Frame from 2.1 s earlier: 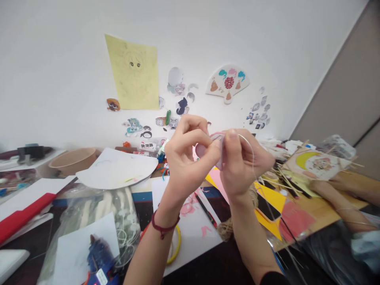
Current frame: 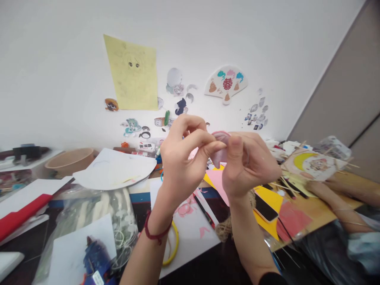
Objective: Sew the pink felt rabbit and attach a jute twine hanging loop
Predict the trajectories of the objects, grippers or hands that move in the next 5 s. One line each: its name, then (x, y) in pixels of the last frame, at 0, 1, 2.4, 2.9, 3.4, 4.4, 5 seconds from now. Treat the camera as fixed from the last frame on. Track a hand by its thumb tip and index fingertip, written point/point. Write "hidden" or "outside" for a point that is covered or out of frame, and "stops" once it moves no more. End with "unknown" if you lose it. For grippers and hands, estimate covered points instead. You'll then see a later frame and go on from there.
pink felt rabbit: (218, 150) (226, 140) (225, 142) (222, 149) (221, 155) (227, 148) (222, 146)
long thin silver wire: hidden (226, 201) (236, 187) (226, 204) (221, 201) (258, 183) (256, 179)
left hand: (230, 140)/(217, 149) (227, 142)/(230, 150) (227, 142)/(225, 153) (224, 140)/(227, 153) (223, 140)/(224, 155) (227, 145)/(235, 149) (222, 135)/(229, 136)
right hand: (231, 136)/(218, 138) (226, 139)/(233, 138) (229, 141)/(235, 139) (228, 140)/(227, 142) unknown

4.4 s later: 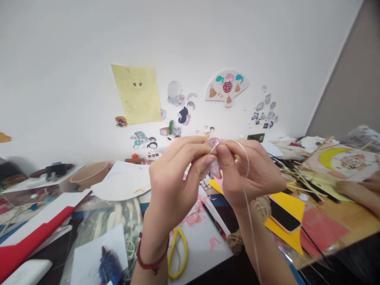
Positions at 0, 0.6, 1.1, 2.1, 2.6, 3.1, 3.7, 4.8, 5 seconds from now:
pink felt rabbit: (214, 157) (209, 156) (210, 149) (205, 155) (205, 158) (203, 159) (202, 158) (202, 141) (204, 141)
long thin silver wire: (245, 192) (242, 187) (244, 191) (243, 191) (243, 191) (240, 193) (234, 185) (228, 172) (229, 175)
left hand: (214, 154)/(221, 158) (205, 146)/(210, 147) (207, 147)/(220, 151) (203, 146)/(212, 156) (205, 149)/(211, 159) (202, 149)/(209, 159) (200, 147)/(204, 158) (202, 145)/(204, 146) (203, 146)/(205, 149)
right hand: (220, 144)/(217, 146) (217, 145)/(217, 143) (215, 151)/(214, 146) (213, 150)/(209, 146) (216, 149)/(211, 148) (211, 149)/(206, 149) (207, 149)/(203, 149) (203, 139)/(207, 140) (205, 140)/(208, 141)

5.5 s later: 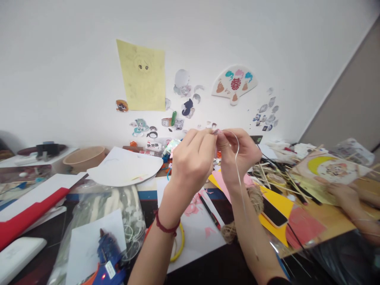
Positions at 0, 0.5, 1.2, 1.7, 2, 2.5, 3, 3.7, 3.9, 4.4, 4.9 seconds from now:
pink felt rabbit: (217, 136) (207, 141) (214, 139) (207, 145) (206, 145) (204, 145) (203, 146) (211, 144) (212, 142) (214, 140) (213, 138)
long thin silver wire: (237, 170) (226, 173) (231, 178) (185, 146) (218, 144) (247, 109) (226, 96) (204, 80) (172, 88) (165, 122) (157, 129)
left hand: (217, 138)/(218, 146) (205, 137)/(205, 148) (215, 137)/(214, 136) (206, 134)/(207, 137) (207, 135)/(207, 139) (202, 133)/(200, 138) (199, 131)/(196, 139) (205, 134)/(202, 145) (206, 133)/(204, 146) (215, 137)/(210, 150) (210, 140)/(205, 151)
right hand: (217, 134)/(219, 135) (209, 135)/(206, 137) (218, 133)/(216, 133) (211, 132)/(209, 133) (207, 134)/(209, 134) (210, 131)/(209, 137) (204, 138)/(203, 138) (215, 135)/(213, 138) (216, 135)/(214, 137) (218, 136)/(215, 136) (213, 138)/(211, 136)

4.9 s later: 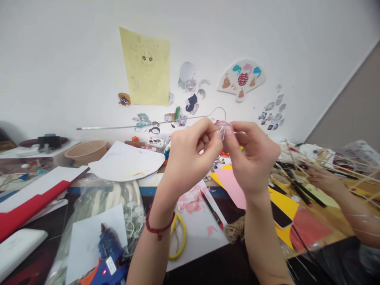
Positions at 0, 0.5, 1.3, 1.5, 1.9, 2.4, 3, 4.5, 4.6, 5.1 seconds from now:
pink felt rabbit: (224, 133) (226, 144) (228, 144) (228, 142) (229, 142) (228, 143) (227, 145) (227, 144) (228, 144) (223, 143)
long thin silver wire: (163, 122) (214, 111) (218, 102) (209, 94) (208, 95) (208, 94) (211, 105) (209, 83) (216, 79) (211, 62)
left hand: (220, 135)/(215, 147) (225, 136)/(222, 136) (219, 134)/(220, 134) (218, 131)/(220, 132) (220, 133)/(220, 137) (223, 133)/(218, 139) (225, 139)/(219, 142) (223, 135)/(222, 142) (224, 135)/(223, 142) (222, 127)/(220, 132)
right hand: (225, 133)/(222, 131) (228, 129)/(226, 133) (231, 129)/(229, 135) (231, 127)/(228, 134) (231, 129)/(228, 135) (230, 128)/(227, 131) (227, 128)/(227, 132) (229, 128)/(228, 133) (230, 128)/(228, 133) (224, 134)/(222, 130)

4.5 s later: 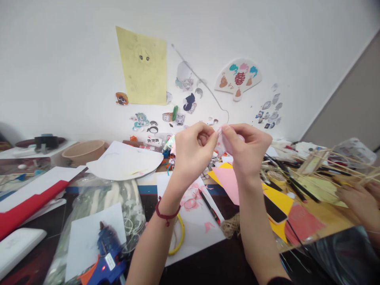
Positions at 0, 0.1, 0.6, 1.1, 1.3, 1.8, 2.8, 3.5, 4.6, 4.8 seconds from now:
pink felt rabbit: (221, 142) (222, 142) (217, 140) (221, 137) (223, 138) (225, 136) (225, 131) (221, 130) stops
long thin silver wire: (203, 82) (210, 79) (204, 62) (212, 61) (243, 66) (233, 135) (228, 178) (226, 147) (201, 181) (201, 183)
left hand: (218, 133)/(216, 139) (219, 133)/(217, 140) (216, 125)/(214, 130) (219, 128)/(217, 134) (222, 129)/(221, 136) (223, 130)/(223, 140) (223, 132)/(222, 146) (220, 132)/(224, 140) (221, 130)/(218, 149) (220, 131)/(219, 149)
right hand: (224, 126)/(222, 131) (224, 126)/(223, 131) (218, 132)/(217, 128) (225, 127)/(222, 128) (225, 127)/(221, 129) (226, 128)/(221, 128) (227, 130)/(224, 131) (227, 131)/(222, 130) (225, 127)/(227, 128) (225, 128)/(226, 128)

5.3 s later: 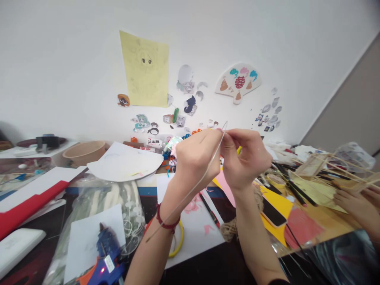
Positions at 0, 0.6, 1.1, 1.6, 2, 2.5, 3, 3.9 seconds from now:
pink felt rabbit: (220, 138) (220, 141) (221, 143) (220, 140) (223, 141) (224, 138) (226, 136) (229, 135)
long thin silver wire: (196, 184) (176, 153) (209, 154) (210, 139) (251, 188) (211, 60) (201, 118) (201, 181)
left hand: (219, 135)/(223, 148) (218, 134)/(226, 138) (217, 135)/(220, 145) (220, 133)/(223, 132) (222, 132)/(223, 133) (223, 130)/(218, 140) (229, 133)/(225, 148) (229, 137)/(228, 152)
right hand: (225, 135)/(224, 135) (226, 136)/(228, 135) (223, 133)/(225, 133) (222, 133)/(229, 129) (225, 129)/(226, 133) (229, 127)/(226, 128) (231, 128)/(231, 129) (234, 130)/(232, 130)

